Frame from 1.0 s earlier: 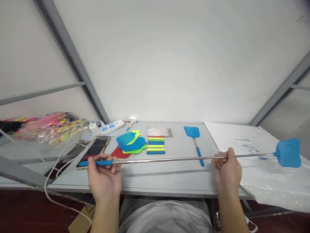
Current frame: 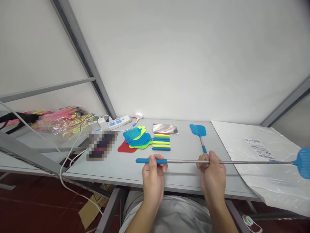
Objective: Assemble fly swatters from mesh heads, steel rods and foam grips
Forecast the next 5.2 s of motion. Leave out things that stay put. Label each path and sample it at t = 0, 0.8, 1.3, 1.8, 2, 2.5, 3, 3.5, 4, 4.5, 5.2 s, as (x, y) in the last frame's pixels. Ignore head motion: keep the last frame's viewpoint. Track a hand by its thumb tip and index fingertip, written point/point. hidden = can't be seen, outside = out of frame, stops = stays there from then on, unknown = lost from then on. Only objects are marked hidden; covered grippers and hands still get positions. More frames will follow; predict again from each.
blue telescopic fly swatter: (230, 162) (198, 157) (191, 155) (186, 158) (194, 156) (192, 135) (190, 135) (194, 136) (194, 137) stops
left hand: (151, 156)/(161, 159) (132, 151)/(143, 152) (120, 148)/(127, 150) (163, 155)/(167, 157) (162, 158)/(162, 154) (190, 149)/(187, 158) (193, 141)/(190, 137) (199, 146)/(194, 147) (200, 147)/(197, 151) (200, 146)/(197, 150) (199, 168)/(195, 164)
right hand: (211, 152)/(210, 167) (227, 147)/(222, 162) (245, 155)/(228, 148) (203, 154)/(191, 145) (209, 150)/(196, 143) (203, 148)/(205, 142) (207, 152)/(206, 146) (204, 151)/(202, 146) (204, 150)/(202, 146) (204, 151)/(202, 146) (202, 163)/(201, 150)

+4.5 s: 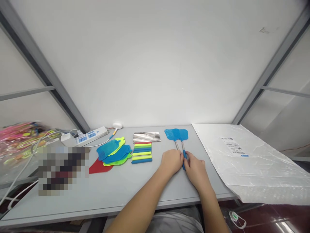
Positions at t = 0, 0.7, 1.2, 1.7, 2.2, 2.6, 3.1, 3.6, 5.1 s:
blue foam grip: (142, 161) (142, 161) (142, 161) (142, 161) (142, 161) (142, 165) (142, 169) (132, 161) (129, 165)
steel telescopic rod: hidden hidden hidden hidden hidden (144, 135) (144, 134) (144, 125) (138, 156)
left hand: (182, 153)/(180, 158) (181, 179)/(178, 174) (176, 170)/(176, 165) (182, 167)/(184, 161) (147, 168)/(148, 165) (135, 174)/(134, 173) (136, 174)/(135, 171) (120, 168)/(125, 164) (115, 171)/(121, 166)
right hand: (186, 157)/(185, 152) (185, 172)/(184, 157) (181, 170)/(182, 156) (183, 169)/(182, 157) (175, 159)/(175, 152) (148, 133)/(148, 135) (145, 134)/(145, 135) (148, 127)/(148, 128) (149, 150)/(150, 152)

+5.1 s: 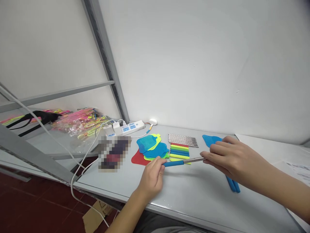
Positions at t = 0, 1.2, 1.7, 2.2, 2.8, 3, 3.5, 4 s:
blue foam grip: (173, 164) (166, 176) (169, 179) (149, 182) (129, 185) (127, 185) hidden hidden
steel telescopic rod: (195, 160) (191, 176) (188, 180) (172, 168) (126, 158) (124, 159) (137, 157) (187, 162)
blue mesh swatter head: (146, 142) (146, 142) (146, 142) (146, 142) (145, 149) (145, 164) (172, 192) (204, 195)
left hand: (162, 167)/(168, 164) (153, 153)/(166, 158) (150, 151)/(167, 164) (167, 170)/(166, 179) (128, 163)/(135, 169) (125, 164)/(132, 170) (138, 164)/(142, 171) (184, 169)/(185, 177)
right hand: (208, 157)/(206, 158) (199, 179)/(206, 185) (192, 180)/(198, 187) (173, 170)/(177, 172) (138, 167)/(140, 152) (144, 191)/(141, 170) (176, 222)/(165, 206) (203, 220)/(207, 206)

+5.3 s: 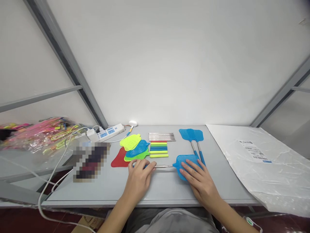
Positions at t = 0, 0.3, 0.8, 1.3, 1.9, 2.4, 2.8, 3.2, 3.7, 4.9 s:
blue foam grip: (140, 165) (141, 165) (141, 168) hidden hidden hidden hidden hidden (171, 219) hidden
steel telescopic rod: (163, 166) (163, 166) (164, 170) (163, 174) (166, 175) (162, 169) (173, 164) (178, 158) (184, 170) (193, 164)
blue mesh swatter head: (188, 167) (187, 167) (190, 170) (190, 172) (189, 174) (185, 166) (194, 151) (194, 135) (193, 147) (236, 134)
left hand: (150, 168)/(155, 165) (151, 169)/(156, 165) (152, 171)/(157, 168) (152, 178)/(155, 174) (156, 177)/(156, 179) (154, 170)/(156, 168) (166, 167)/(165, 171) (180, 160)/(182, 162) (186, 174)/(189, 179) (178, 175)/(176, 183)
right hand: (192, 178)/(180, 171) (192, 179)/(179, 173) (194, 181)/(182, 177) (194, 184)/(182, 180) (196, 184)/(182, 181) (190, 176)/(178, 168) (183, 159)/(179, 158) (190, 158)/(192, 152) (185, 154)/(185, 162) (209, 149)/(203, 160)

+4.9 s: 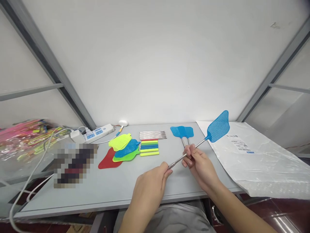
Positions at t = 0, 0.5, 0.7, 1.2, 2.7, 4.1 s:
blue foam grip: hidden (123, 168) (123, 172) (114, 169) (102, 165) (117, 174)
steel telescopic rod: (181, 159) (182, 151) (184, 155) (181, 159) (185, 162) (189, 162)
blue mesh swatter head: (218, 127) (245, 132) (250, 138) (249, 151) (271, 159) hidden
left hand: (167, 171)/(165, 180) (144, 165)/(145, 164) (146, 165)/(150, 163) (136, 166)/(148, 160) (131, 163)/(137, 158) (102, 175)/(111, 167)
right hand: (194, 144)/(190, 155) (215, 137)/(209, 143) (198, 145)/(192, 150) (192, 153)/(186, 159) (186, 159)/(182, 160) (195, 157)/(191, 160)

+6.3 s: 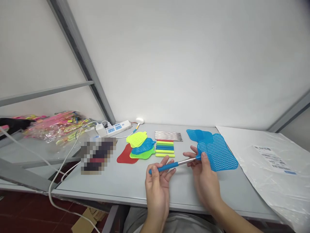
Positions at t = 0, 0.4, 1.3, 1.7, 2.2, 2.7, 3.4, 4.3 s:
blue foam grip: (164, 168) (216, 167) stops
steel telescopic rod: (186, 161) (219, 145) (217, 150) (217, 149) (217, 149) hidden hidden hidden
blue mesh swatter head: (217, 153) (223, 118) (218, 139) (215, 139) stops
neon yellow foam grip: (165, 155) (165, 155) (165, 155) (165, 155) (165, 155) (165, 155) (165, 156) (166, 167)
steel telescopic rod: hidden hidden hidden hidden hidden (166, 132) (164, 131) (166, 140)
left hand: (155, 166)/(161, 166) (189, 176)/(192, 172) (186, 173)/(188, 172) (186, 173)/(188, 172) (186, 174)/(188, 172) (171, 167)/(175, 164) (168, 168)/(166, 159) (164, 169)/(165, 166)
right hand: (202, 155)/(192, 148) (214, 149)/(214, 140) (217, 152)/(219, 146) (217, 152)/(217, 145) (215, 152)/(216, 146) (205, 149)/(204, 147) (166, 131)/(166, 133) (173, 140)/(175, 140)

